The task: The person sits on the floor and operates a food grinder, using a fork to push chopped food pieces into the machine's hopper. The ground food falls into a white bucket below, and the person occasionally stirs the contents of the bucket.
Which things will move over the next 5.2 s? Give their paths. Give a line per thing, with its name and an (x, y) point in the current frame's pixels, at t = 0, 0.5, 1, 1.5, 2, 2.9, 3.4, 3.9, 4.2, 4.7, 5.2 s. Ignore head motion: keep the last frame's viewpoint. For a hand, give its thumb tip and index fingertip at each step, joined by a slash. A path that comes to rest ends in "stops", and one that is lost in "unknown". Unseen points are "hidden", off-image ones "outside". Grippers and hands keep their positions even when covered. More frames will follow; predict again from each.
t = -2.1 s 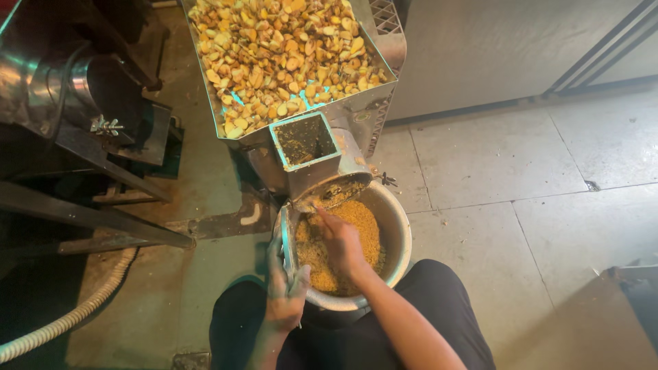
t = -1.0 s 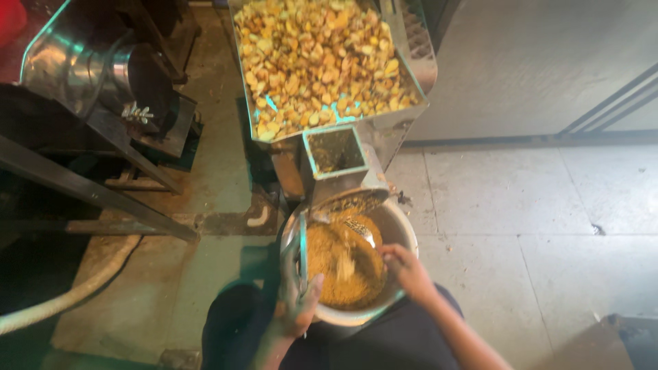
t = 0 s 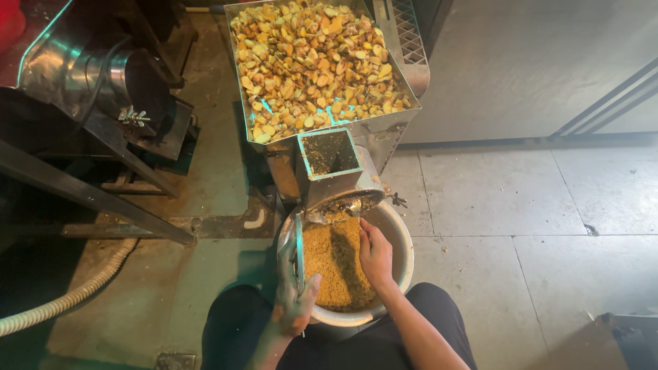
metal fork: (357, 215) (345, 221) (356, 244) (332, 220) (367, 203) (371, 236) (341, 223) (335, 235) (326, 222) (360, 213) (351, 239)
right hand: (363, 232)/(363, 220) (353, 231)/(348, 224) (377, 262)/(369, 252) (340, 244)/(334, 219) (369, 223)/(372, 209) (385, 255)/(378, 246) (349, 239)/(343, 232) (354, 257)/(346, 246) (334, 238)/(328, 221) (367, 228)/(363, 213) (367, 253)/(359, 247)

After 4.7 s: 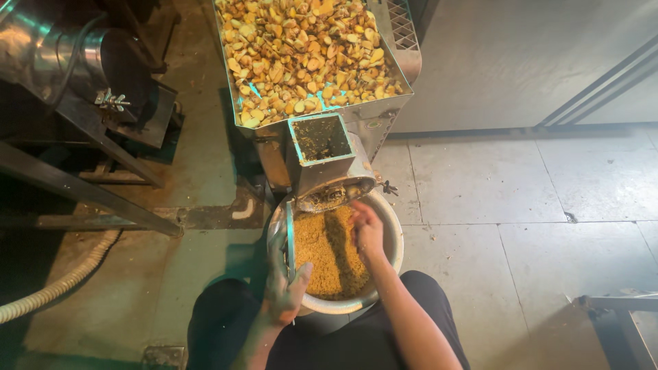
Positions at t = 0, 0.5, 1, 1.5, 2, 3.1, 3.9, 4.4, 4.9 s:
metal fork: (351, 202) (341, 228) (360, 214) (342, 261) (358, 282) (392, 161) hidden hidden hidden
round hinged steel grinder cover: (289, 239) (290, 239) (288, 240) (288, 239) (292, 241) (321, 188) (307, 197) (338, 195) (338, 195)
left hand: (308, 265)/(286, 228) (307, 265)/(288, 229) (308, 265)/(286, 227) (308, 263)/(285, 225) (312, 264)/(292, 230) (360, 187)/(363, 176) (317, 154)/(316, 143) unknown
right hand: (357, 218)/(353, 203) (357, 243)/(349, 237) (369, 235)/(365, 226) (360, 274)/(353, 268) (384, 299)/(364, 282) (383, 172)/(376, 182) (349, 204)/(358, 197) unknown

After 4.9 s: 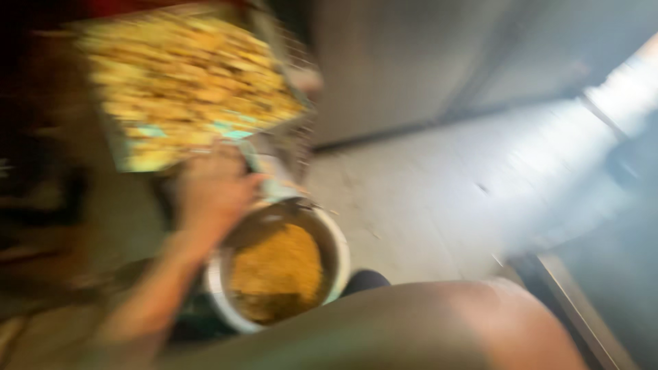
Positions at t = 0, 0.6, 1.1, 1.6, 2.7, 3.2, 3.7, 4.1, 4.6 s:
metal fork: hidden (264, 150) (217, 107) (223, 106) hidden hidden hidden (244, 102) (240, 104)
metal wing nut latch: (305, 203) (308, 206) (315, 204) (320, 206) hidden hidden hidden (328, 209) (324, 209)
left hand: (257, 182)/(231, 154) (270, 175)/(274, 172) (212, 131)/(216, 131) (225, 125)/(228, 126) unknown

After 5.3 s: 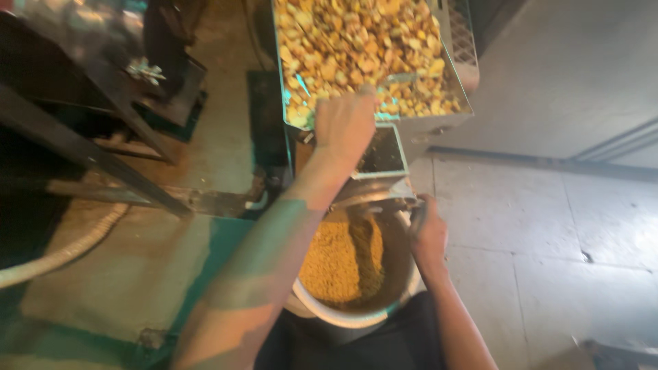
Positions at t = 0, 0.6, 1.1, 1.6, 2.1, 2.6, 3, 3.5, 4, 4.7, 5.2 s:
metal fork: (385, 82) (381, 83) (385, 87) (377, 123) (358, 144) (362, 148) (318, 93) (310, 55) stops
metal wing nut latch: (415, 206) (409, 209) (412, 214) (405, 259) hidden hidden hidden hidden hidden hidden hidden
handful of chopped ginger: hidden hidden hidden hidden hidden hidden hidden hidden hidden (371, 76) (381, 98)
left hand: (369, 100)/(367, 102) (370, 101)/(362, 104) (373, 105)/(363, 110) (364, 143)/(360, 145) (358, 176)/(361, 175) (360, 161)/(358, 159) (323, 109)/(301, 104) (333, 56)/(320, 83) (325, 18)/(318, 30) (364, 63)/(358, 60) (370, 79)/(361, 88)
right hand: (424, 209)/(421, 203) (425, 202)/(425, 195) (422, 214)/(417, 205) (407, 246)/(409, 245) (422, 298)/(413, 305) (436, 200)/(445, 198) (396, 153)/(413, 142) (385, 151)/(401, 143) (381, 147)/(399, 140) (382, 74)/(383, 63) (408, 84)/(385, 93)

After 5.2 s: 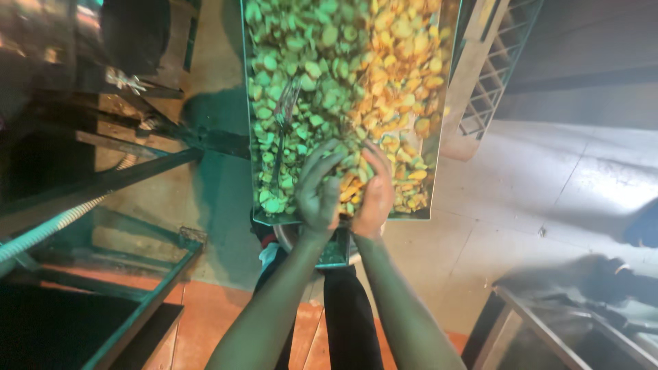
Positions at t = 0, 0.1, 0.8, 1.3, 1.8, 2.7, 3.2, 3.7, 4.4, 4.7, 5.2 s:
handful of chopped ginger: (350, 179) (340, 196) (325, 250) (330, 256) (329, 259) (332, 246) hidden hidden hidden hidden hidden
handful of chopped ginger: hidden hidden hidden hidden hidden (334, 175) (343, 164) (336, 211) (334, 253) (328, 257) (327, 250)
left hand: (335, 179)/(337, 154) (322, 200)/(326, 171) (317, 280)/(315, 241) (326, 273)/(326, 258) (332, 265)/(326, 264) (312, 209)/(304, 196) (334, 164)/(329, 141) (329, 216)/(328, 199) (335, 271)/(326, 257) (331, 255)/(324, 260) (332, 255)/(330, 254)
right hand: (374, 180)/(364, 153) (364, 200)/(355, 171) (343, 281)/(340, 244) (352, 271)/(344, 253) (353, 280)/(338, 253) (329, 176)/(335, 155) (353, 165)/(367, 145) (358, 230)/(354, 197) (347, 278)/(339, 253) (346, 270)/(336, 254) (358, 263)/(344, 257)

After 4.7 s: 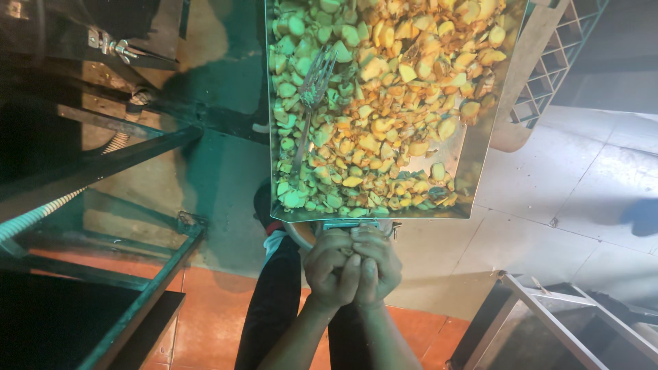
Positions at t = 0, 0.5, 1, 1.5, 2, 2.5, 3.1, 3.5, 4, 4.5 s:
handful of chopped ginger: (354, 257) (353, 249) (353, 242) (353, 242) (353, 242) hidden hidden hidden hidden hidden
handful of chopped ginger: hidden hidden hidden (377, 149) (392, 154) (407, 180) (357, 253) (363, 259) hidden hidden
left hand: (357, 254)/(348, 260) (357, 255)/(354, 252) (337, 180)/(324, 155) (372, 150)/(355, 114) (389, 149)/(388, 128) (398, 187)/(401, 163) (352, 268)/(355, 246) (356, 266)/(355, 250) (350, 256)/(356, 247) (347, 247)/(347, 226)
right hand: (373, 270)/(359, 251) (386, 262)/(368, 255) (337, 184)/(335, 156) (384, 145)/(409, 113) (427, 148)/(407, 122) (439, 184)/(414, 158) (381, 267)/(367, 247) (373, 267)/(364, 246) (362, 254)/(359, 242) (351, 242)/(363, 223)

